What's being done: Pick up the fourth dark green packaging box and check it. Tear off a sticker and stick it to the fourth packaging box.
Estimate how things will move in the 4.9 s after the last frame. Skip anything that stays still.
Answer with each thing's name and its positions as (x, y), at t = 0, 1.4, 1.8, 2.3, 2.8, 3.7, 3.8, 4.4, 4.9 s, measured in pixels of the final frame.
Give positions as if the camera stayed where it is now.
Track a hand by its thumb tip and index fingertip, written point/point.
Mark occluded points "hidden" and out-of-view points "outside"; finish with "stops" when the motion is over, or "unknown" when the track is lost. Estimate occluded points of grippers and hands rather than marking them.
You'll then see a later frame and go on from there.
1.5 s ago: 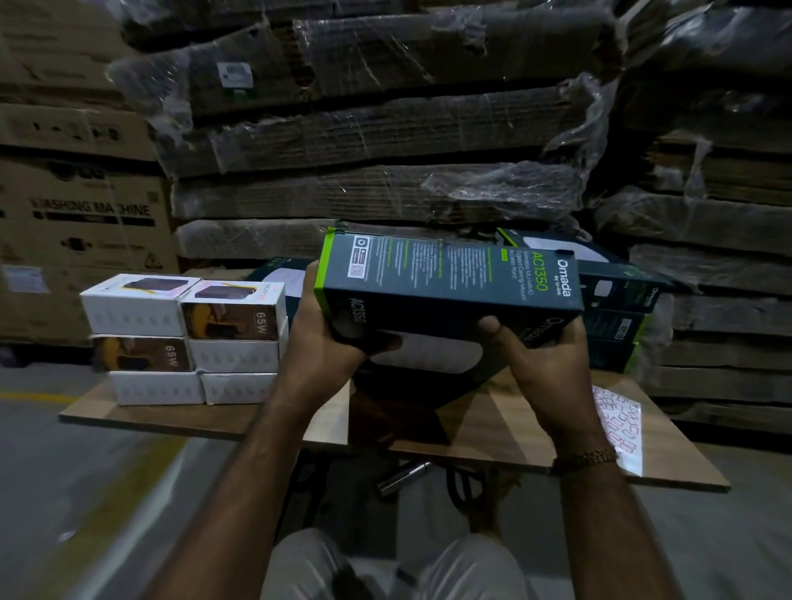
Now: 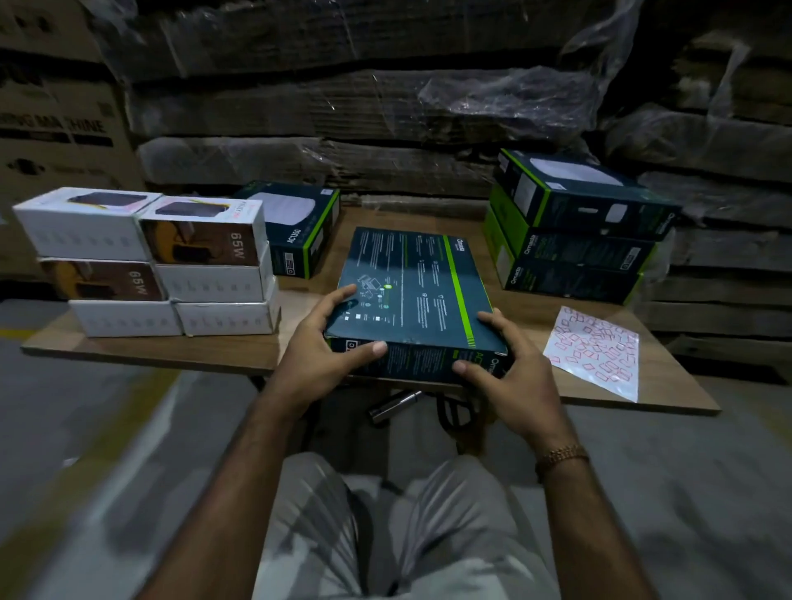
left hand: (384, 349)/(360, 286) (547, 375)/(574, 326) (548, 375)/(564, 317) (550, 375)/(565, 321) (555, 379)/(566, 326) (553, 380)/(566, 327) (553, 381)/(565, 327) (563, 377)/(567, 332) (571, 372)/(568, 330)
right hand: (455, 370)/(476, 316) (620, 373)/(606, 356) (602, 381)/(584, 370) (602, 383)/(586, 370) (595, 379)/(587, 368) (599, 386)/(587, 373) (601, 383)/(589, 372) (579, 368)/(587, 364) (586, 371)/(586, 367)

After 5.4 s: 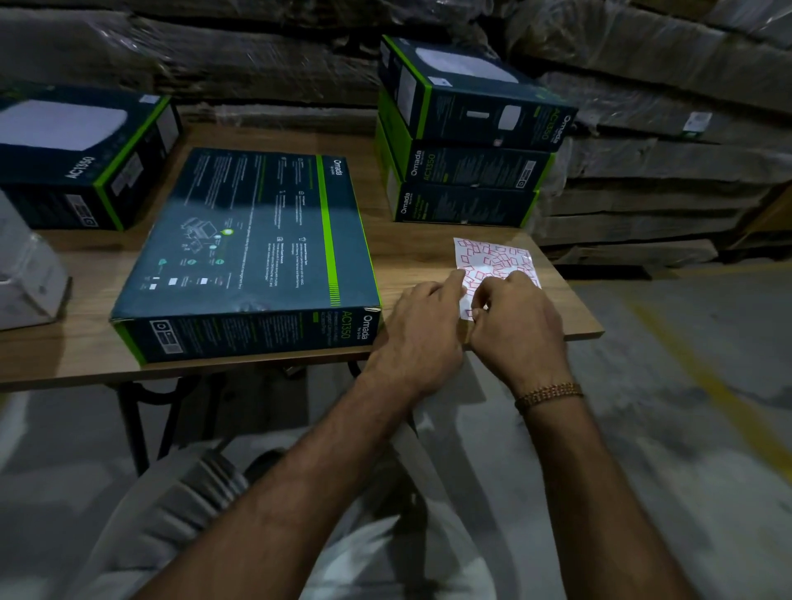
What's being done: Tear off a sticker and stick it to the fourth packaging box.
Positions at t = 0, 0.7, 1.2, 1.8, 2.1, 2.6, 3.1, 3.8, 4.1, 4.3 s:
left hand: (447, 331)/(458, 272) (454, 318)/(460, 268) (447, 329)/(459, 271) (451, 324)/(461, 270) (451, 326)/(462, 273) (448, 317)/(459, 265) (450, 319)/(461, 269) (452, 313)/(468, 284) (459, 312)/(468, 281) (459, 313)/(468, 280)

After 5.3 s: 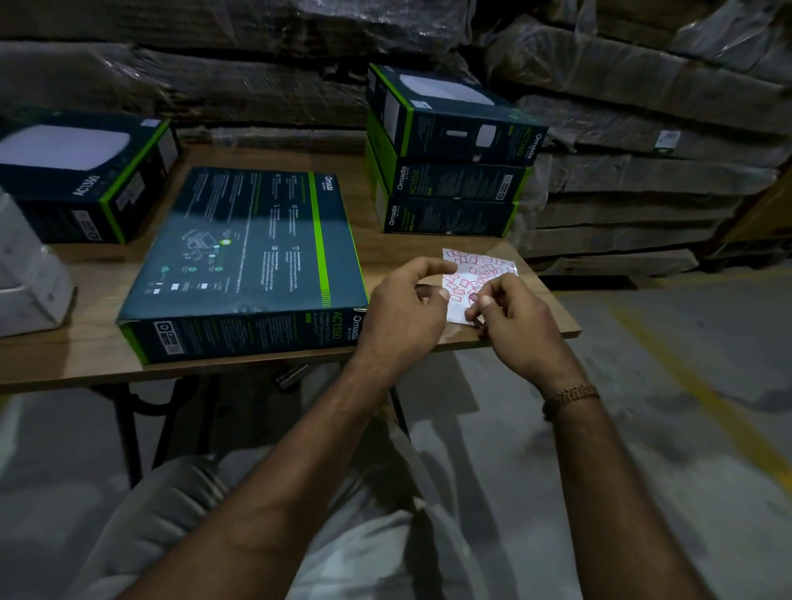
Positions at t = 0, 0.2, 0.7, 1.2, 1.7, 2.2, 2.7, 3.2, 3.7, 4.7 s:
small red and white sticker: (474, 298) (442, 298) (373, 317) (336, 318) (291, 327) (263, 314) (244, 319) (242, 318) (244, 315) (250, 309)
left hand: (439, 288)/(454, 265) (418, 282)/(428, 261) (373, 316)/(371, 316) (303, 327)/(303, 328) (289, 343)/(290, 329) (175, 278)/(164, 239) (190, 297)/(208, 279) (222, 317)/(212, 274) (244, 321)/(209, 270) (246, 317)/(196, 266)
right hand: (486, 294)/(480, 299) (447, 302)/(452, 299) (383, 325)/(385, 314) (343, 323)/(340, 296) (305, 326)/(306, 334) (277, 302)/(282, 308) (246, 302)/(256, 305) (241, 298)/(251, 295) (245, 295)/(252, 293) (254, 297)/(261, 279)

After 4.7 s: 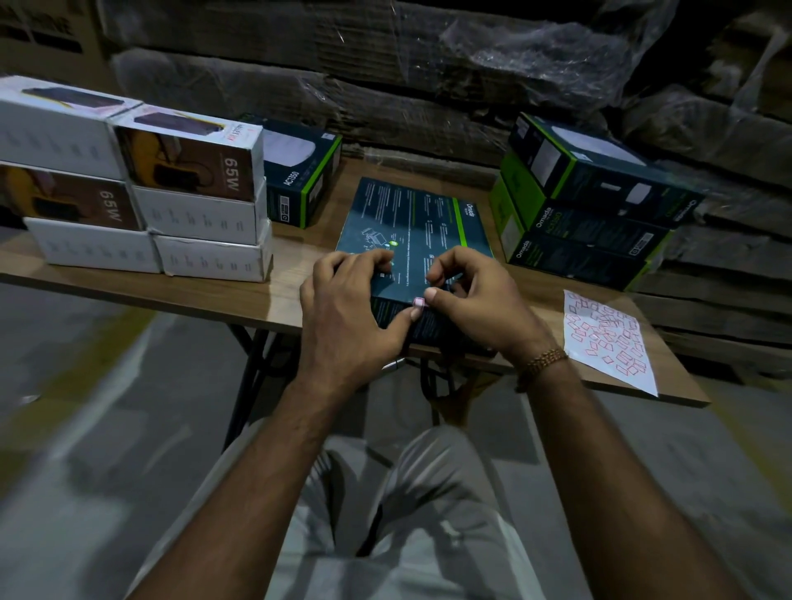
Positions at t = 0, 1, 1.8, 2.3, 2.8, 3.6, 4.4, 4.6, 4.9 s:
dark green Omada box: (412, 254) (416, 255) (419, 258) (419, 259) (420, 259) (428, 271) (422, 251) (427, 212) (448, 159)
small red and white sticker: (420, 301) (418, 304) (418, 304) (418, 304) (419, 303) (434, 320) (427, 299) (429, 295) (433, 294)
left hand: (416, 307)/(386, 256) (416, 308)/(387, 258) (402, 321)/(381, 252) (403, 321)/(382, 253) (402, 321)/(383, 254) (356, 267)/(329, 263) (394, 237)/(369, 237) (399, 213)/(355, 180) (411, 212)/(355, 115)
right hand: (424, 292)/(432, 279) (439, 309)/(426, 294) (416, 300)/(421, 298) (419, 307)/(421, 289) (416, 307)/(418, 292) (408, 366)/(445, 299) (456, 255)/(489, 255) (466, 247)/(516, 221) (474, 228)/(564, 162)

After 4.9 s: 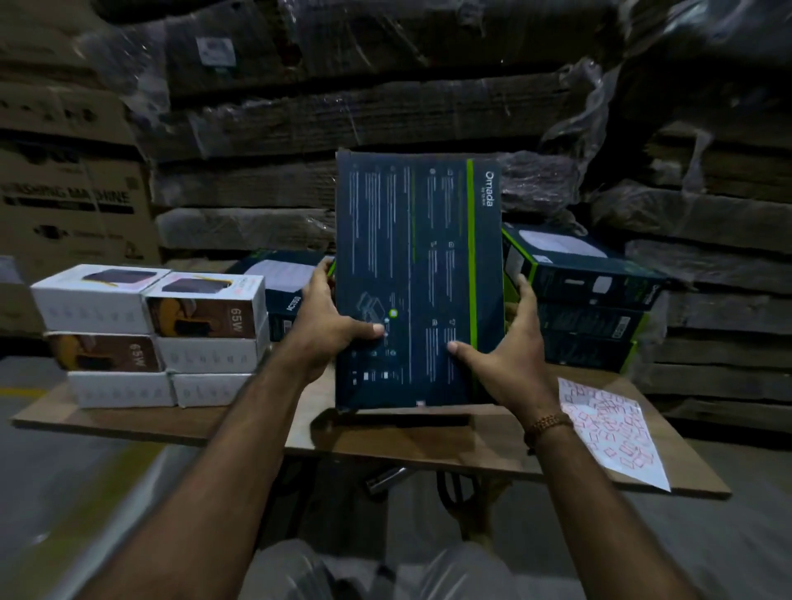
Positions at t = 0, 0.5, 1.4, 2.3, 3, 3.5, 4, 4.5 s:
dark green Omada box: (420, 282) (441, 270) (445, 319) (412, 352) (427, 361) stops
left hand: (390, 333)/(339, 258) (395, 298)/(347, 211) (420, 343)/(362, 285) (402, 405)/(356, 280) (404, 421)/(406, 374) (581, 458)/(597, 422) (582, 441)/(596, 422) (589, 439)/(598, 419)
right hand: (447, 340)/(517, 276) (463, 286)/(551, 235) (485, 329)/(566, 286) (440, 404)/(422, 333) (485, 423)/(501, 385) (623, 500)/(644, 456) (647, 463)/(652, 447) (611, 445)/(621, 447)

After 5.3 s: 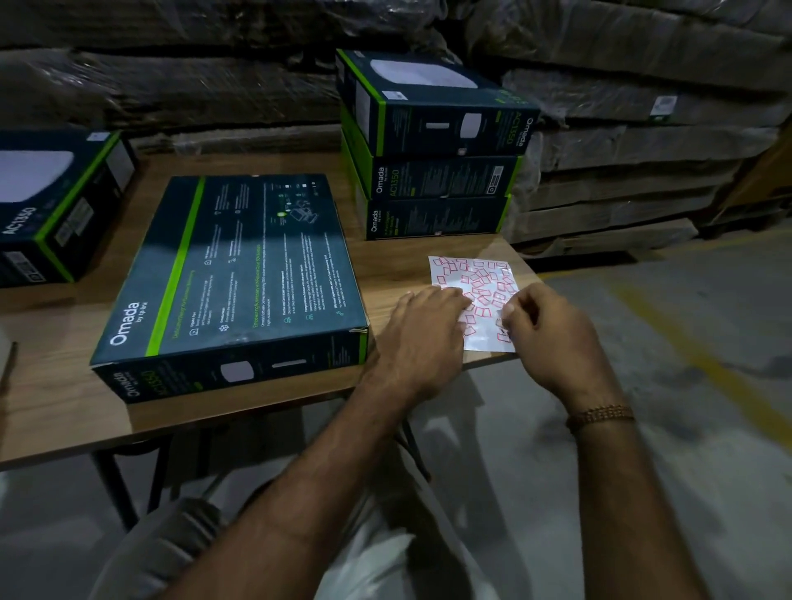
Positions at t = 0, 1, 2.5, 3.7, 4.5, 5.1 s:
small red and white sticker: hidden (471, 301) (290, 354) (233, 349) stops
left hand: (461, 317)/(470, 288) (471, 280)/(466, 306) (137, 287)/(148, 265) (209, 358)/(198, 311) (228, 354)/(202, 311) (231, 352)/(201, 314)
right hand: (513, 302)/(512, 314) (486, 313)/(488, 301) (299, 344)/(298, 342) (241, 333)/(241, 334) (239, 333)/(240, 332) (259, 339)/(260, 332)

